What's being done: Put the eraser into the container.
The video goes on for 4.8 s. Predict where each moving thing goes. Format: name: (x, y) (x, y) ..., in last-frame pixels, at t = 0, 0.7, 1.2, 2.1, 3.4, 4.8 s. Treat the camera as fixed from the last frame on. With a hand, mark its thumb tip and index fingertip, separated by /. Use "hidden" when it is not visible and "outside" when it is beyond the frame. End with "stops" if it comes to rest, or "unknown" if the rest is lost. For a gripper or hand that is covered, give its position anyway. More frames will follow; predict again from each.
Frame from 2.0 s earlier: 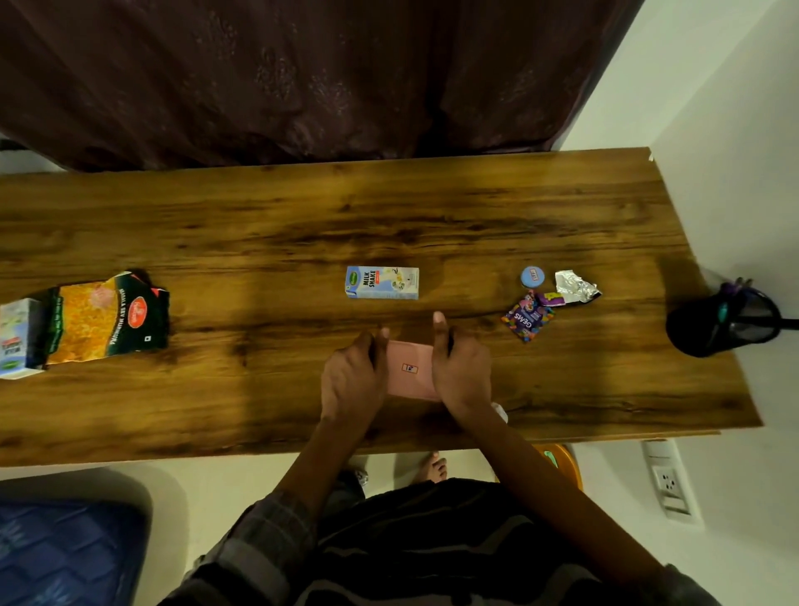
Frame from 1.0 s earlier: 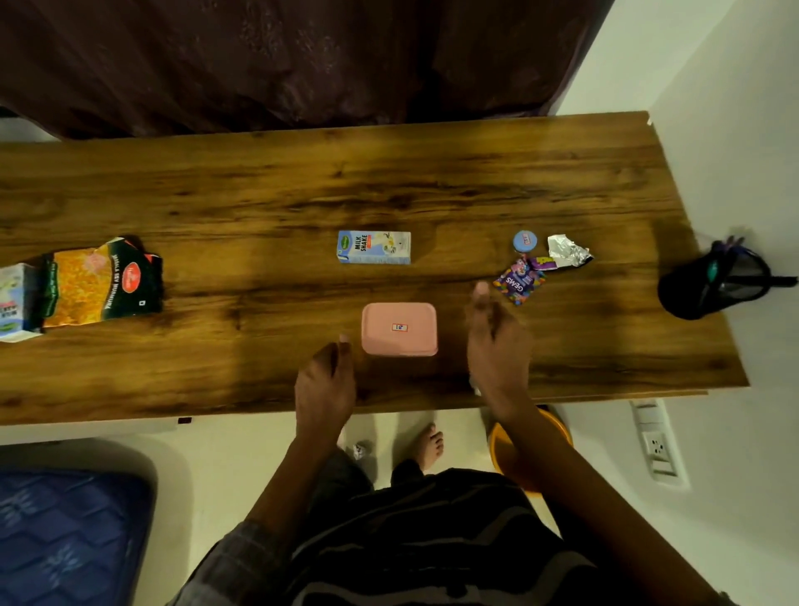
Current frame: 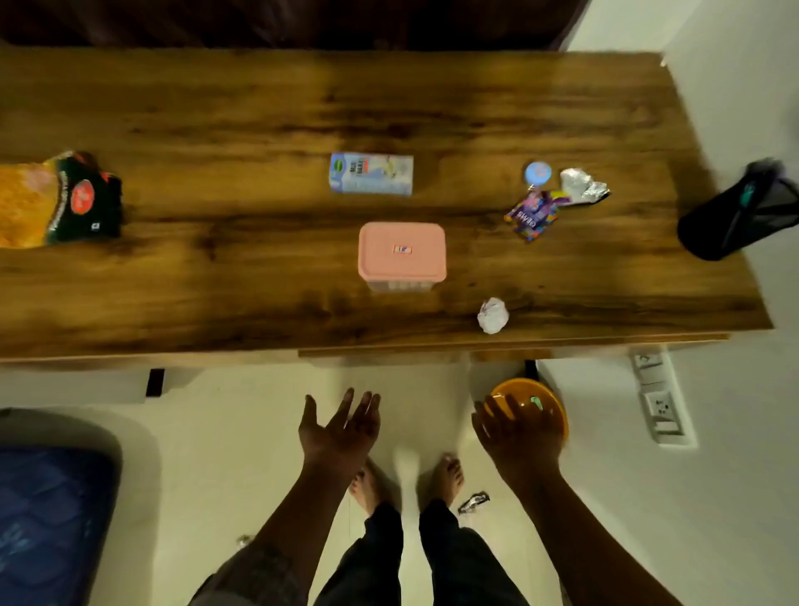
clear container with pink lid: (402, 255) (402, 255) (402, 255) (402, 255) (401, 261) (375, 435)
wooden desk drawer: (514, 350) (498, 356) (521, 418) (534, 455) stops
left hand: (321, 394)/(361, 396) (320, 355)/(360, 350) (316, 421)/(365, 412) (270, 503)/(285, 502) (357, 258)/(351, 254) (338, 433)/(341, 407)
right hand: (534, 399)/(505, 404) (561, 354)/(509, 351) (576, 405)/(511, 396) (538, 509)/(531, 528) (439, 264)/(440, 258) (407, 438)/(409, 434)

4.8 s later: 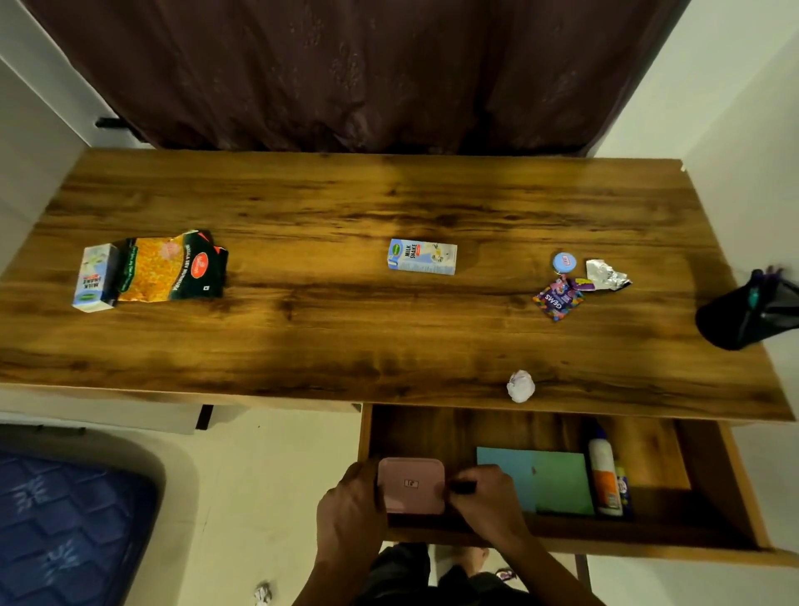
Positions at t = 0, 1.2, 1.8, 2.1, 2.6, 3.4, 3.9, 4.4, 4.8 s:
clear container with pink lid: (411, 485) (427, 478) stops
small round blue eraser: (564, 262) (564, 262) (564, 262) (559, 268) (536, 316) (478, 485) (459, 489) (467, 493) (467, 493)
left hand: (380, 479)/(383, 456) (504, 315)/(493, 297) (480, 367)/(474, 362) (470, 376)/(462, 368) (464, 428)/(464, 394) (423, 487)/(428, 480) (404, 505)/(408, 498) (394, 524)/(396, 531) (411, 544)/(375, 549)
right hand: (439, 491)/(441, 488) (541, 263)/(575, 237) (554, 273)/(566, 267) (555, 271)/(559, 265) (523, 329)/(546, 293) (467, 490)/(468, 465) (461, 482)/(464, 469) (473, 520)/(483, 506) (585, 523)/(594, 526)

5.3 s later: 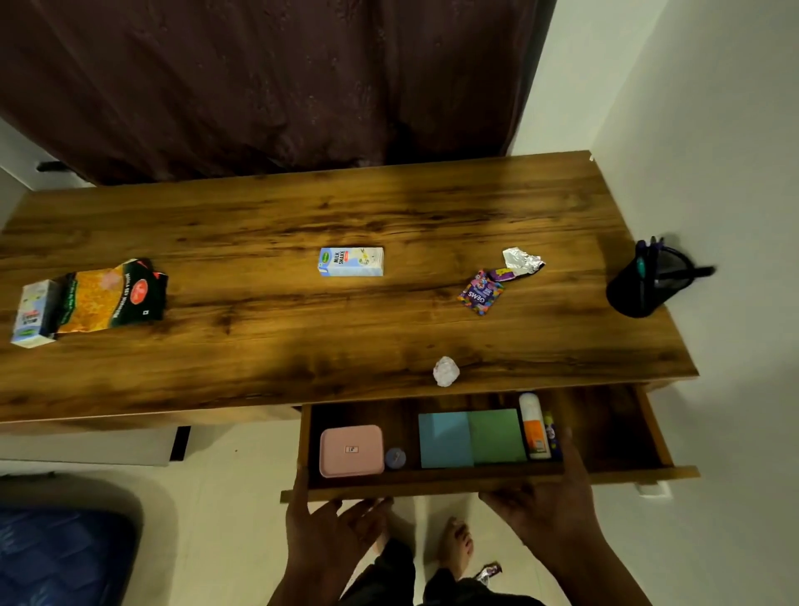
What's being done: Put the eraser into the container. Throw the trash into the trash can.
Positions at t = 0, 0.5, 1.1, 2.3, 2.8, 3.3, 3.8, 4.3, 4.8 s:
wooden desk drawer: (489, 484) (478, 417) (491, 398) (462, 386) stops
orange and green snack packet: (112, 297) (112, 297) (112, 297) (112, 297) (112, 297) (112, 297) (122, 295) (135, 301) (167, 381)
left hand: (311, 465)/(365, 477) (290, 412)/(355, 429) (275, 378)/(350, 367) outside outside outside/(10, 317) (78, 280)/(83, 247) (94, 273)/(108, 232) (118, 354)/(132, 332)
right hand: (558, 430)/(509, 433) (565, 379)/(504, 384) (564, 354)/(501, 354) (206, 396)/(190, 423) (74, 418)/(77, 433) (66, 357)/(64, 364) (84, 319)/(91, 333) (114, 323)/(106, 325) (153, 412)/(133, 411)

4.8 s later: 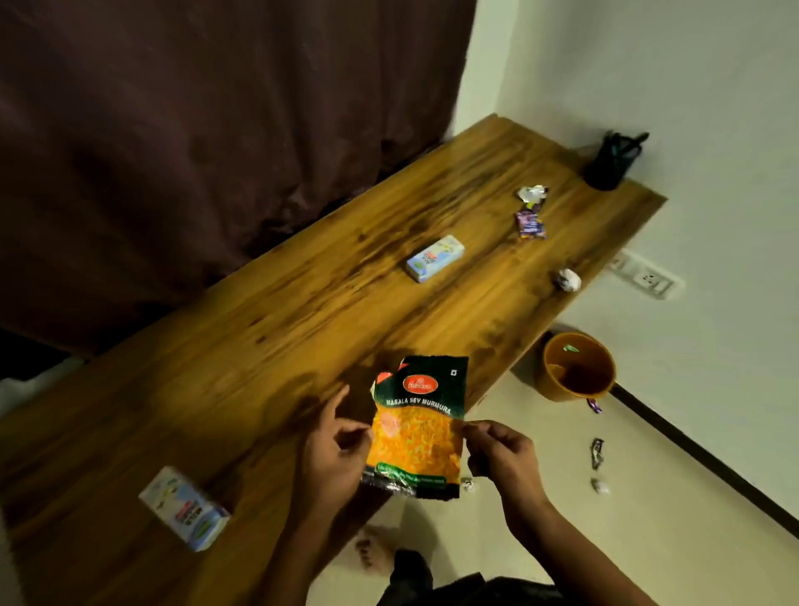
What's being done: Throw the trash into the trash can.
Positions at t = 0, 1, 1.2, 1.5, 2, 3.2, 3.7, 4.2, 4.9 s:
orange and green snack packet: (418, 427) (684, 490) (689, 450) (671, 387) (642, 361) (572, 367) stops
left hand: (370, 434)/(364, 408) (654, 491)/(637, 447) (657, 446)/(643, 409) (639, 375)/(630, 353) (635, 342)/(610, 349) (571, 371)/(565, 390) (648, 336)/(643, 353) (642, 283)/(649, 291) (558, 328)/(564, 331)
right hand: (469, 433)/(459, 443) (795, 555)/(787, 536) (770, 495)/(764, 484) (728, 407)/(726, 404) (687, 372)/(686, 373) (611, 375)/(610, 390) (681, 323)/(661, 329) (673, 275)/(659, 287) (574, 287)/(568, 261)

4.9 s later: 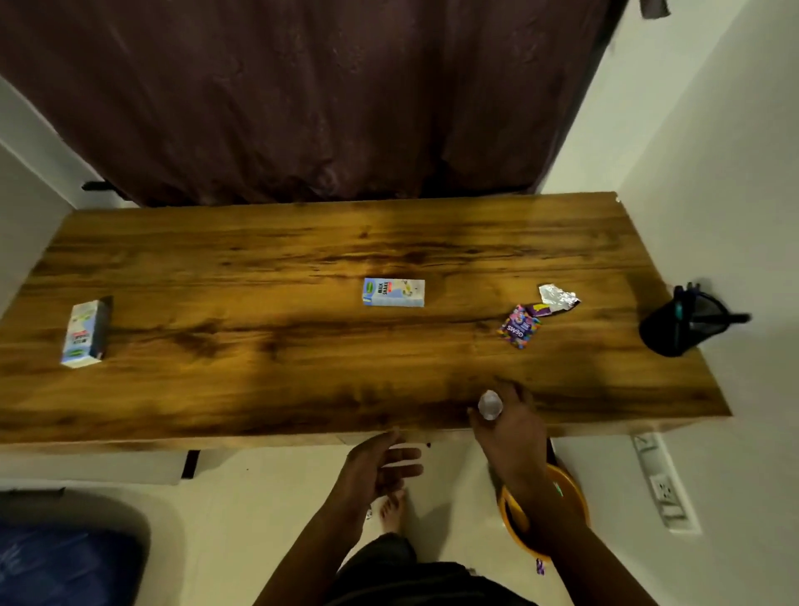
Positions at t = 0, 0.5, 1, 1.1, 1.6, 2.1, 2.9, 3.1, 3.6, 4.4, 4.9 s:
light blue milkshake carton: (393, 292) (398, 297) (432, 339) (455, 378) (491, 523) (503, 524) (537, 507) stops
crumpled white paper ball: (491, 405) (489, 401) (524, 427) (544, 446) (584, 582) (595, 587) (585, 538) (583, 528) stops
left hand: (393, 433)/(409, 442) (396, 312)/(379, 280) (426, 353)/(421, 321) (455, 396)/(448, 356) (545, 547)/(521, 542) (584, 555)/(555, 560) (551, 503)/(530, 516) (516, 517)/(508, 541) (528, 497)/(522, 511) (506, 346)/(495, 342) (527, 328)/(505, 309)
right hand: (468, 413)/(493, 386) (473, 405)/(484, 387) (514, 419)/(528, 411) (534, 439)/(553, 423) (590, 579)/(603, 564) (617, 588)/(616, 580) (622, 578)/(630, 585) (618, 588)/(624, 591) (607, 556)/(605, 548) (559, 367)/(551, 375) (535, 290)/(537, 321)

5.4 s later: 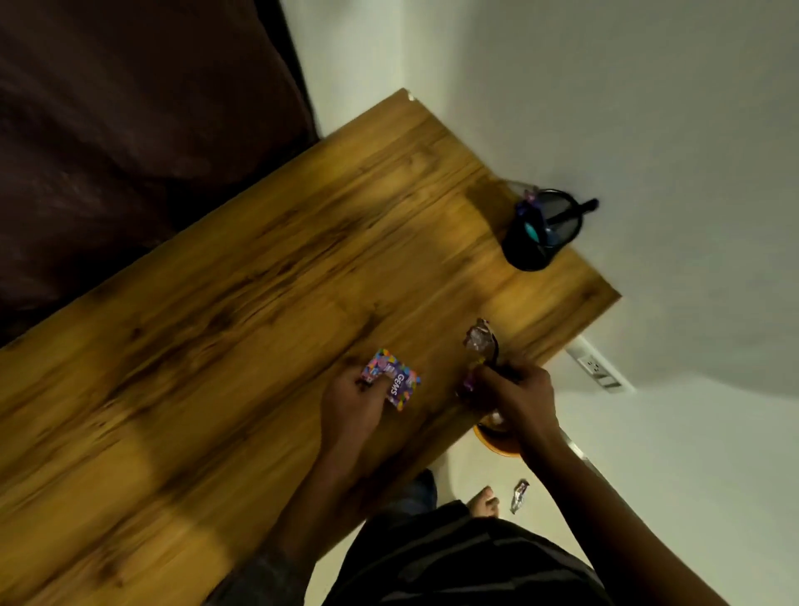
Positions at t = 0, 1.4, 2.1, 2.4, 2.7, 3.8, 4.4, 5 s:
purple Gems candy wrapper: (391, 379) (494, 422) (528, 427) hidden hidden hidden hidden hidden
torn silver and purple foil wrapper: (479, 346) (508, 436) (498, 399) stops
left hand: (388, 375)/(383, 376) (488, 423)/(488, 428) (508, 451)/(506, 459) (546, 464)/(549, 471) (380, 561)/(391, 542) outside outside outside
right hand: (478, 373)/(477, 378) (522, 438)/(521, 446) (561, 451)/(532, 462) (585, 431)/(543, 444) (492, 477)/(456, 493) outside outside outside

